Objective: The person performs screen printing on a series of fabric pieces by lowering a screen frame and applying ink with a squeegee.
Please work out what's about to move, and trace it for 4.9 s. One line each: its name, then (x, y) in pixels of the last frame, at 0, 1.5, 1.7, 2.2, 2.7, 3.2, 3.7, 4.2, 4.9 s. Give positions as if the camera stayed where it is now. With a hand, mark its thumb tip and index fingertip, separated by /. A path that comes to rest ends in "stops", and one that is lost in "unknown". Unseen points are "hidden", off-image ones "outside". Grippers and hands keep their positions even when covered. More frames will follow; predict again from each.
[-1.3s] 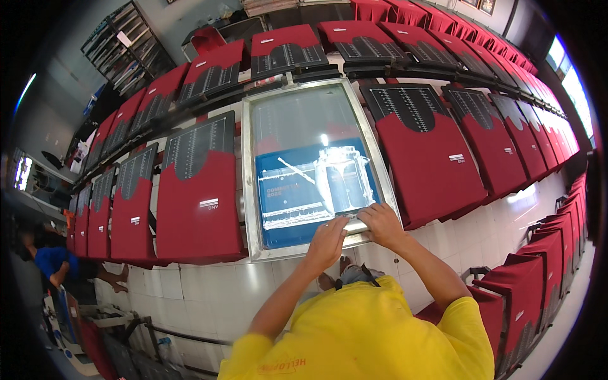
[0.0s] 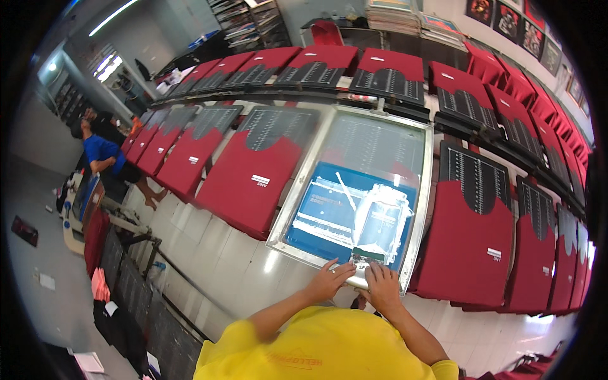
metal-handled squeegee with green blade: (364, 268) (368, 276) (371, 276) (369, 269) (369, 271) (367, 269) (373, 261) (393, 207) (379, 250)
left hand: (343, 284)/(354, 271) (279, 214)/(282, 221) (287, 214)/(289, 217) (286, 208)/(286, 211) (286, 210)/(286, 214) (283, 207)/(283, 205) (348, 283)/(356, 291) (347, 277)/(349, 285) (344, 283)/(353, 287)
right hand: (360, 290)/(368, 268) (425, 261)/(426, 250) (428, 263)/(429, 253) (424, 259)/(425, 250) (423, 259)/(426, 251) (394, 267)/(403, 254) (381, 273)/(381, 259) (399, 219)/(401, 208) (388, 263)/(387, 253)

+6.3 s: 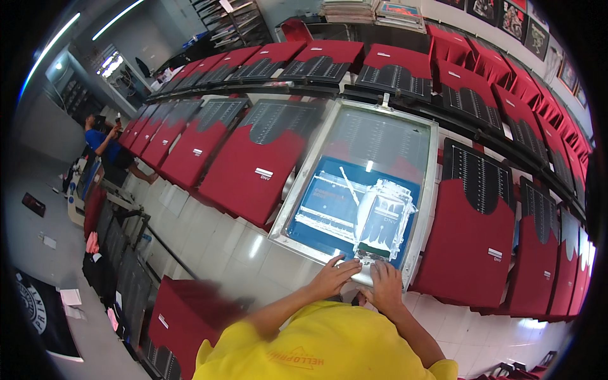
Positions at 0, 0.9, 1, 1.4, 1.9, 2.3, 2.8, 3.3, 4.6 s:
metal-handled squeegee with green blade: (369, 265) (374, 266) (378, 268) (377, 267) (376, 265) (376, 266) (373, 265) (373, 263) (374, 252)
left hand: (348, 280)/(361, 268) (283, 201)/(281, 205) (285, 203)/(283, 206) (288, 210)/(290, 214) (291, 204)/(292, 208) (288, 207)/(290, 212) (288, 206)/(287, 209) (340, 255)/(347, 252) (352, 259)/(365, 247)
right hand: (365, 287)/(373, 267) (422, 256)/(422, 247) (425, 258)/(425, 248) (424, 256)/(426, 247) (426, 254)/(428, 246) (426, 255)/(427, 247) (422, 252)/(425, 245) (377, 286)/(378, 263) (381, 259)/(381, 253)

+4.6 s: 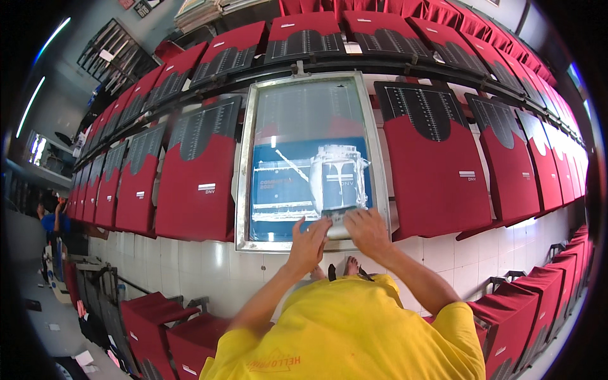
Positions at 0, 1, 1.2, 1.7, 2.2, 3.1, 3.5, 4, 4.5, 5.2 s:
metal-handled squeegee with green blade: (341, 223) (342, 238) (340, 239) (350, 240) (349, 233) (345, 236) (344, 232) (344, 207) (340, 201) (342, 234)
left hand: (321, 239)/(330, 222) (232, 208)/(234, 219) (222, 207)/(226, 220) (241, 214)/(244, 218) (240, 206)/(243, 210) (236, 209)/(236, 207) (321, 245)/(329, 232) (326, 222)/(333, 207) (317, 218)/(328, 199) (271, 219)/(258, 207)
right hand: (351, 228)/(349, 221) (386, 208)/(387, 199) (389, 211)/(389, 201) (395, 215)/(395, 204) (396, 211)/(396, 201) (386, 217)/(392, 203) (353, 251)/(347, 230) (355, 214)/(353, 211) (352, 210)/(348, 202) (377, 219)/(387, 203)

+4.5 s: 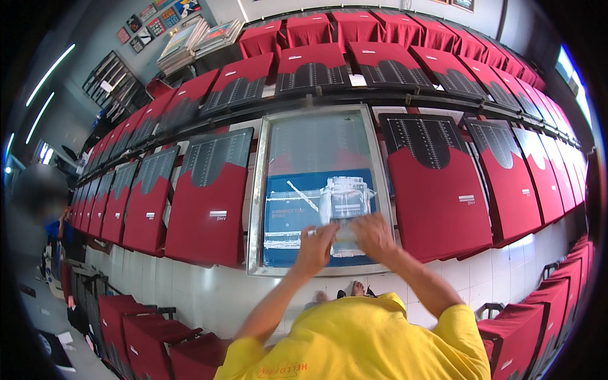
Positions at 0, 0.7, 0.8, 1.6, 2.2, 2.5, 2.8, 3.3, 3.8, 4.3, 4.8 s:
metal-handled squeegee with green blade: (346, 229) (349, 260) (349, 260) (358, 267) (357, 268) (354, 265) (350, 267) (348, 267) (346, 268) (351, 216) (354, 193)
left hand: (327, 245)/(337, 227) (283, 249)/(271, 238) (275, 244)/(262, 236) (240, 236)/(245, 242) (246, 235)/(249, 243) (244, 232)/(247, 241) (242, 231)/(246, 239) (243, 232)/(244, 236) (282, 273)/(287, 278) (328, 281)/(336, 290) (327, 286)/(333, 291)
right hand: (358, 235)/(354, 229) (381, 243)/(388, 227) (384, 242)/(391, 227) (398, 239)/(397, 231) (402, 239)/(402, 230) (400, 239)/(400, 229) (399, 240)/(399, 230) (396, 240)/(397, 231) (358, 287)/(351, 266) (361, 228)/(358, 215) (360, 196)/(358, 188)

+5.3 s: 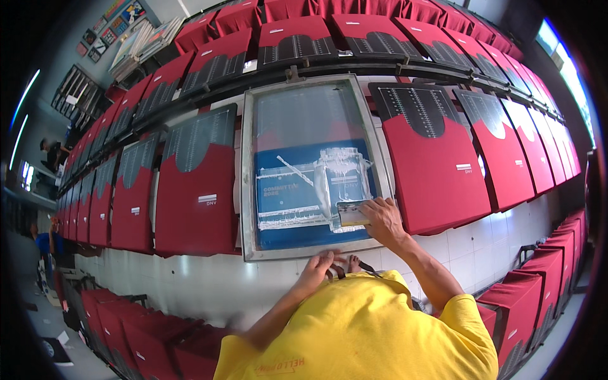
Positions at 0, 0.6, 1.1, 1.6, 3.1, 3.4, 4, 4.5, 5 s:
metal-handled squeegee with green blade: (355, 213) (344, 175) (353, 227) (352, 238) (357, 239) (357, 236) (355, 239) (353, 238) (352, 244)
left hand: (332, 253)/(337, 248) (334, 179)/(339, 170) (341, 239)/(346, 223) (320, 244)/(316, 227) (246, 215)/(248, 226) (243, 215)/(245, 226) (242, 218)/(242, 223) (284, 233)/(286, 226) (338, 254)/(345, 239)
right hand: (368, 222)/(364, 214) (357, 178)/(352, 173) (367, 230)/(361, 220) (371, 233)/(374, 214) (402, 209)/(401, 200) (401, 207)/(400, 198) (399, 209)/(399, 198) (365, 257)/(362, 232) (365, 248)/(362, 238)

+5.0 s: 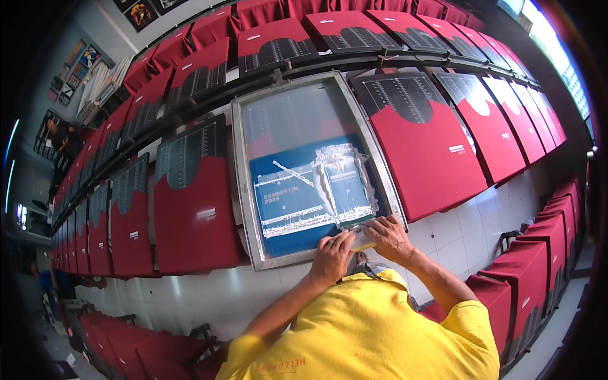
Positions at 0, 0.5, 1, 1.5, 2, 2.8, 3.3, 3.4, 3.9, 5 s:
metal-handled squeegee with green blade: (360, 236) (336, 161) (354, 231) (357, 232) (354, 235) (361, 237) stops
left hand: (350, 247)/(353, 231) (325, 169)/(328, 159) (345, 257)/(349, 240) (254, 228)/(241, 225) (230, 224)/(239, 238) (243, 221)/(248, 233) (241, 223)/(248, 231) (241, 223)/(248, 232) (243, 222)/(244, 226) (239, 235)/(235, 231)
right hand: (373, 237)/(368, 228) (350, 165)/(346, 159) (365, 252)/(361, 230) (389, 197)/(393, 186) (389, 198)/(389, 189) (404, 200)/(401, 191) (404, 200)/(402, 191) (404, 201)/(402, 191) (402, 201)/(401, 190) (384, 234)/(385, 212)

